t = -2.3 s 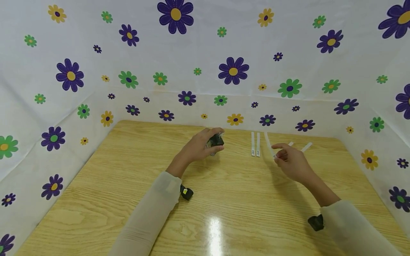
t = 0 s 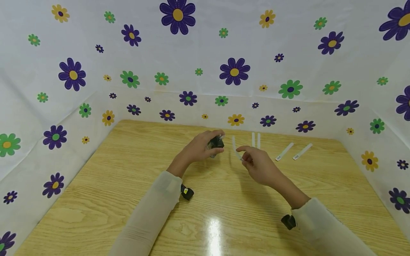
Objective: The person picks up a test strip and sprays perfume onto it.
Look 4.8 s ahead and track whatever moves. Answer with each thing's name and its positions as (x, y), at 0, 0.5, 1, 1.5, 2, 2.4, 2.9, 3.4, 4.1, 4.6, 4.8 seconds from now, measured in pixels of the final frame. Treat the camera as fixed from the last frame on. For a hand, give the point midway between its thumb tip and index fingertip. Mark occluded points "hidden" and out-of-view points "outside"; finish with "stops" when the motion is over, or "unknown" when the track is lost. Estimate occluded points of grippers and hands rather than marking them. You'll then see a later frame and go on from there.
white paper test strip: (235, 148) (234, 147) (235, 147) (235, 148) (235, 148) (238, 147) (242, 145) (246, 145) stops
right hand: (240, 155) (240, 155) (240, 154) (240, 156) (240, 156) (242, 154) (245, 148) (247, 142) (249, 145) stops

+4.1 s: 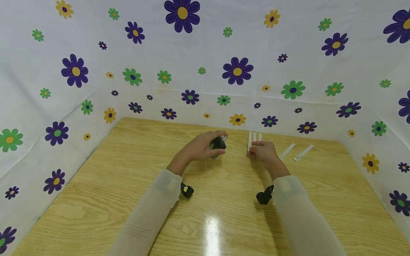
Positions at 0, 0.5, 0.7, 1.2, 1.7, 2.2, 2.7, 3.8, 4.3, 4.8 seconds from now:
right hand: (250, 145) (250, 146) (250, 146) (252, 148) (261, 145) (273, 146) (276, 156) (284, 165) (291, 161) (292, 159)

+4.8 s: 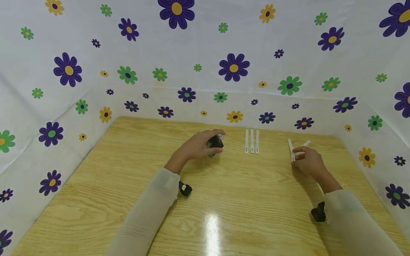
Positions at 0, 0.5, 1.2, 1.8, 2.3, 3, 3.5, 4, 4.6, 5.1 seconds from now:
white paper test strip: (291, 150) (292, 151) (289, 146) (279, 145) (268, 144) (252, 142) (242, 142) (236, 144) (234, 146) (233, 146)
right hand: (289, 156) (292, 153) (289, 151) (282, 151) (271, 150) (256, 149) (247, 148) (242, 150) (240, 153) (240, 154)

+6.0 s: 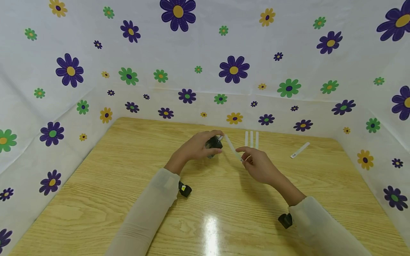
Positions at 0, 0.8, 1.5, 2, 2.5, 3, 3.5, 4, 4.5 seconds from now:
white paper test strip: (233, 148) (233, 149) (238, 145) (239, 141) (239, 141) (241, 142) stops
right hand: (239, 155) (239, 156) (242, 150) (241, 143) (240, 141) (242, 142) (243, 143) (244, 145) (245, 146)

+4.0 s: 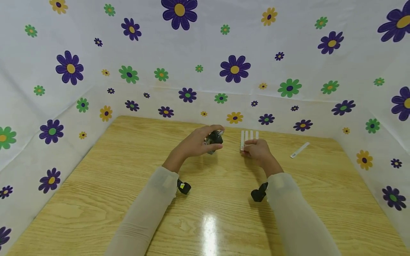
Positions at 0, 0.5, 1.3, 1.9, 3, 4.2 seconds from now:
right hand: (244, 144) (246, 145) (262, 141) (281, 151) (283, 157) (295, 168)

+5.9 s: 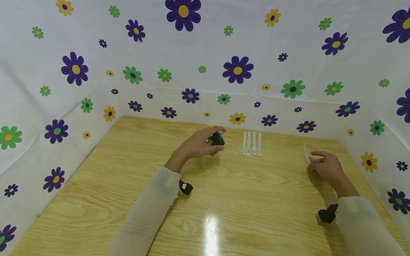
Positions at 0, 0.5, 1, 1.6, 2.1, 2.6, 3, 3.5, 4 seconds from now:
white paper test strip: (307, 155) (307, 157) (294, 154) (276, 147) (268, 146) (258, 144) (249, 142) (242, 145) (237, 146)
right hand: (307, 158) (305, 158) (293, 155) (278, 151) (272, 150) (263, 148) (254, 149) (247, 150) (242, 151)

